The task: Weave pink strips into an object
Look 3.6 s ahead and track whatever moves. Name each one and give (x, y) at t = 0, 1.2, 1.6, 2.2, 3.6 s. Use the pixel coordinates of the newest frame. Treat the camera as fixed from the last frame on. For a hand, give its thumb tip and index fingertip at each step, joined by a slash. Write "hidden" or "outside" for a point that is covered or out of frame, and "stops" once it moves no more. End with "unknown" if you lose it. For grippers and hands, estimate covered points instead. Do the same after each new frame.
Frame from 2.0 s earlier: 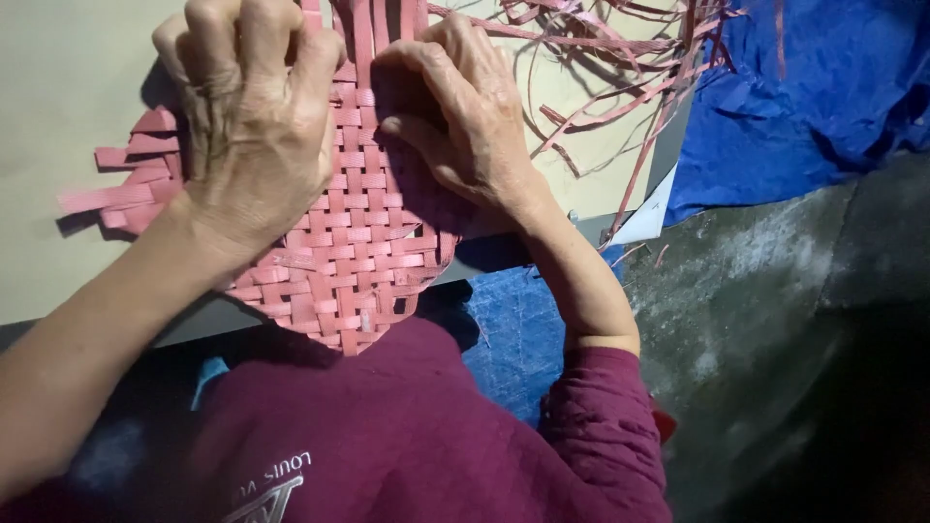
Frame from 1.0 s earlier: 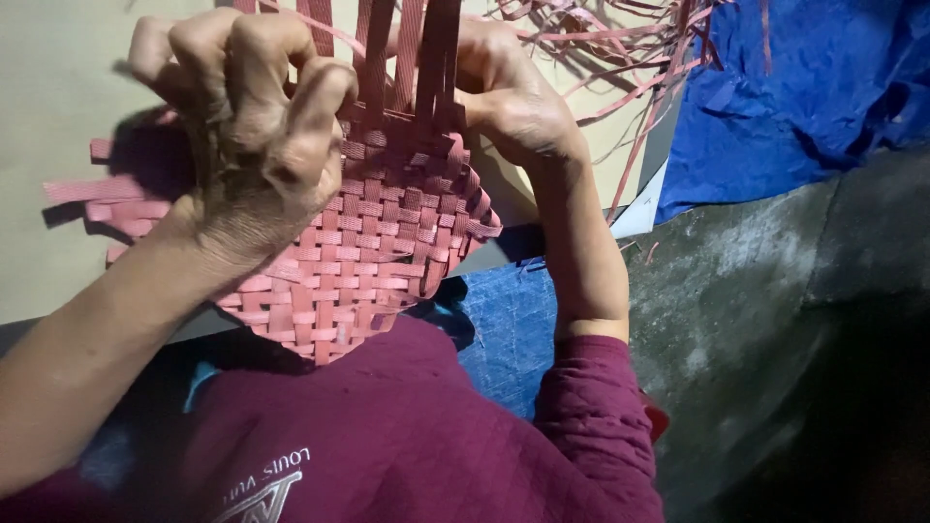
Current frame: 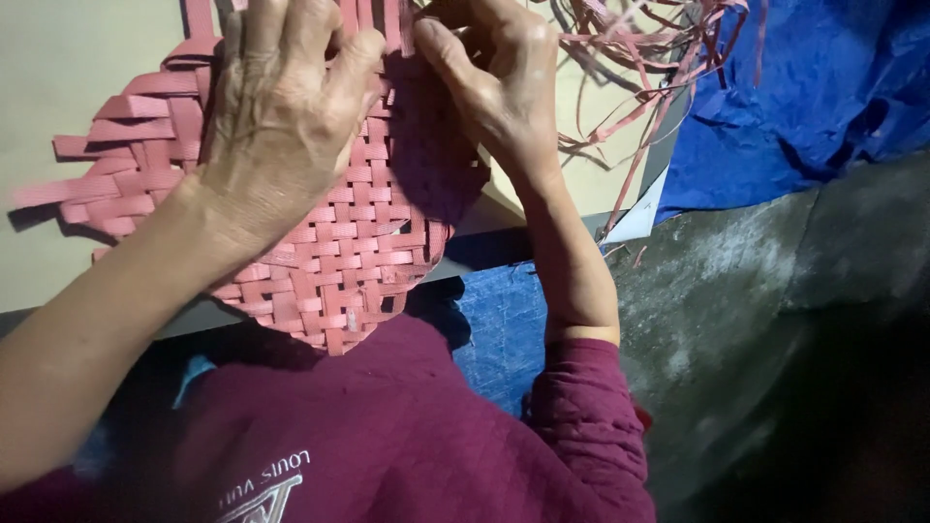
pink woven strip panel: (298, 182) (297, 185) (290, 189) (288, 183) (273, 198)
left hand: (343, 52)/(350, 45) (338, 66)/(317, 38) (305, 58)/(357, 36) (304, 63)/(349, 28) (327, 63)/(308, 84)
right hand: (423, 17)/(425, 27) outside outside/(402, 5) (387, 67)/(382, 18) (377, 75)/(370, 72)

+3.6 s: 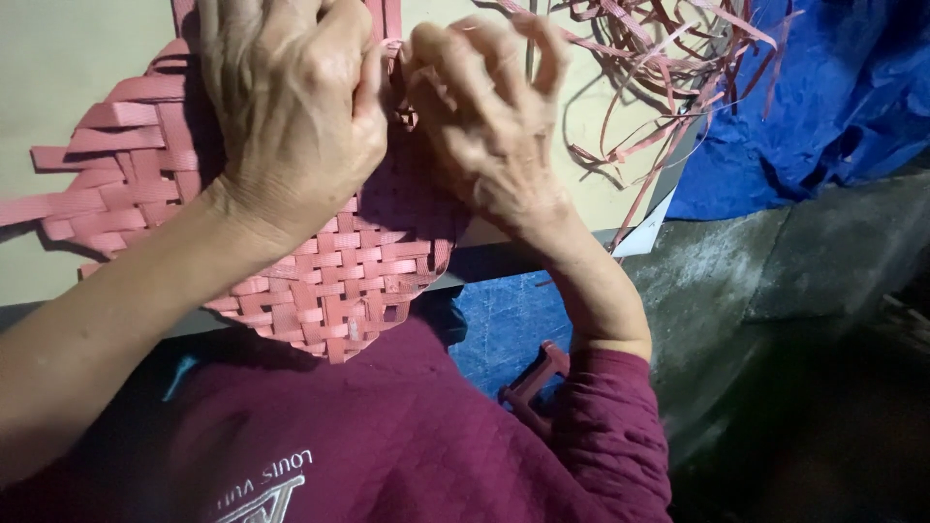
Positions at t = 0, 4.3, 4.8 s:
pink woven strip panel: (291, 182) (316, 186) (317, 164)
right hand: (413, 59)/(406, 55) (425, 73)/(408, 61) (449, 84)/(428, 36)

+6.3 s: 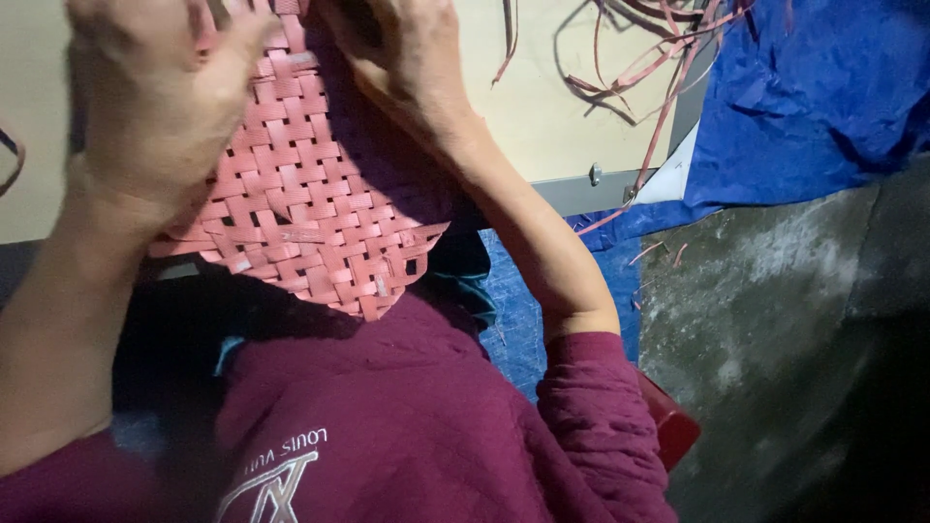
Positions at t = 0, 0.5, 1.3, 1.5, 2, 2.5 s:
pink woven strip panel: (298, 145) (294, 154) (279, 159) (274, 168) (291, 177) (305, 155)
left hand: (256, 8)/(199, 22) (330, 88)/(282, 7) (126, 30)/(124, 41) (146, 47)/(157, 24) (271, 92)/(232, 49) (223, 42)/(251, 38)
right hand: (325, 3)/(344, 2) (335, 40)/(326, 8) (332, 46)/(345, 19) (332, 38)/(349, 22) (340, 42)/(359, 20) outside/(282, 30)

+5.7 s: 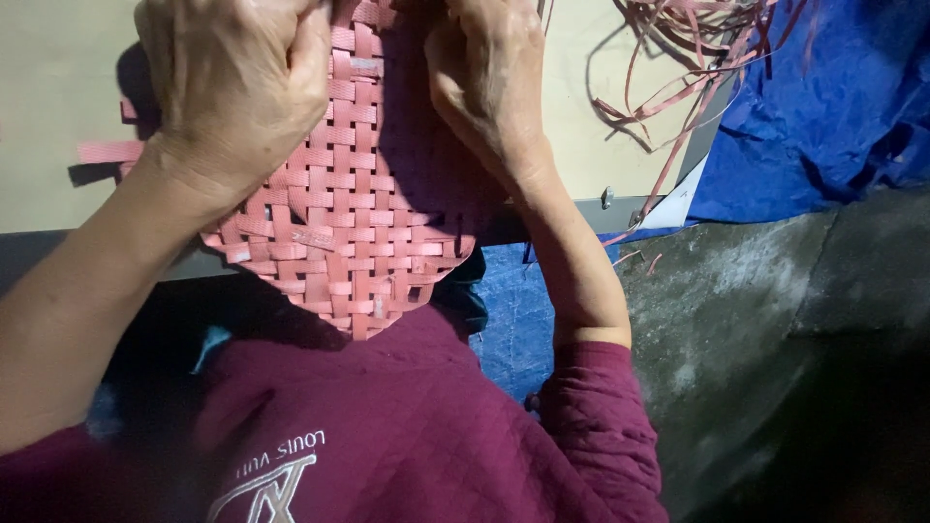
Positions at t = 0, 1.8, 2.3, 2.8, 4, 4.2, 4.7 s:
pink woven strip panel: (323, 160) (340, 174) (338, 180) (323, 182) (326, 189) (327, 190) (333, 200)
left hand: outside/(281, 41) (372, 64)/(377, 7) (379, 36)/(351, 30) (381, 33)/(359, 43) (396, 95)/(387, 27) (401, 95)/(382, 35) (392, 120)/(386, 45)
right hand: (459, 29)/(470, 44) (547, 11)/outside (415, 11)/(433, 27) (404, 65)/(405, 52) (509, 63)/(523, 45) (499, 64)/(507, 43) (423, 86)/(425, 53)

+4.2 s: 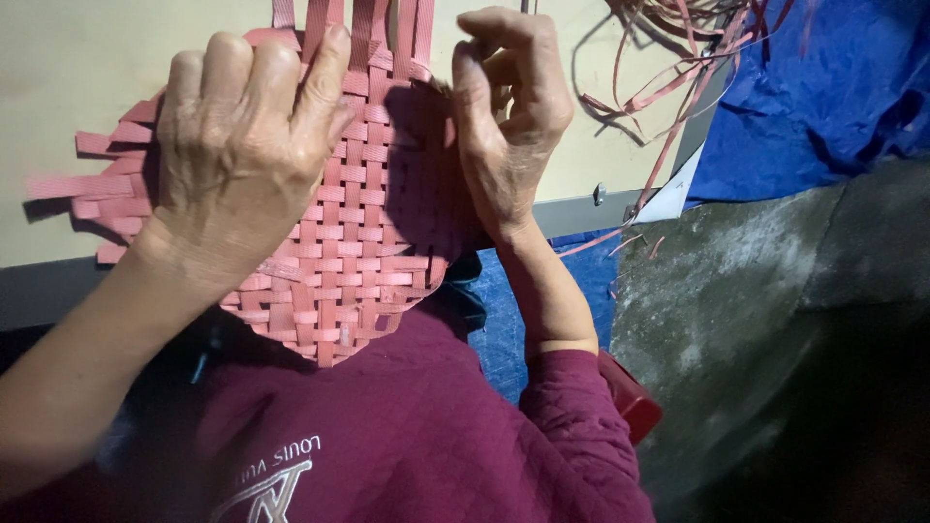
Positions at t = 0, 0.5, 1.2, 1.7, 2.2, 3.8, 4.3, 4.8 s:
pink woven strip panel: (294, 192) (301, 202) (304, 206) (299, 208) (301, 213) (271, 99) (305, 152) (308, 153)
left hand: (368, 86)/(339, 23) (361, 113)/(345, 34) (355, 113)/(341, 64) (280, 47)/(254, 68) (312, 61)/(278, 76) unknown
right hand: (464, 49)/(470, 26) (390, 77)/(387, 40) (369, 90)/(380, 87) (365, 82)/(382, 100) (363, 85)/(383, 113) (449, 92)/(477, 30) (455, 99)/(471, 65) (379, 76)/outside

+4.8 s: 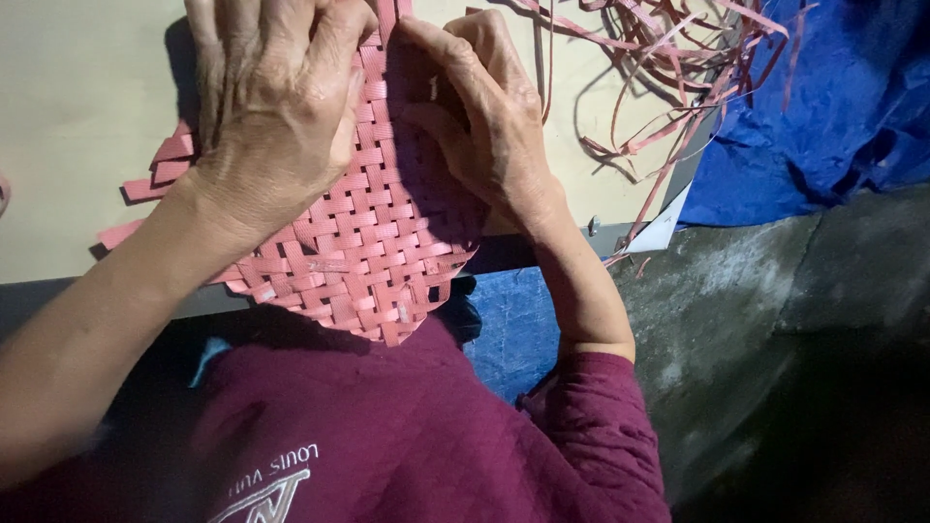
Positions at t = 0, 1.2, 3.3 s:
left hand: (321, 57)/(352, 14) (358, 69)/(365, 47) (335, 25)/(317, 20)
right hand: (403, 96)/(409, 21) (409, 38)/(428, 30) (426, 34)/(423, 26)

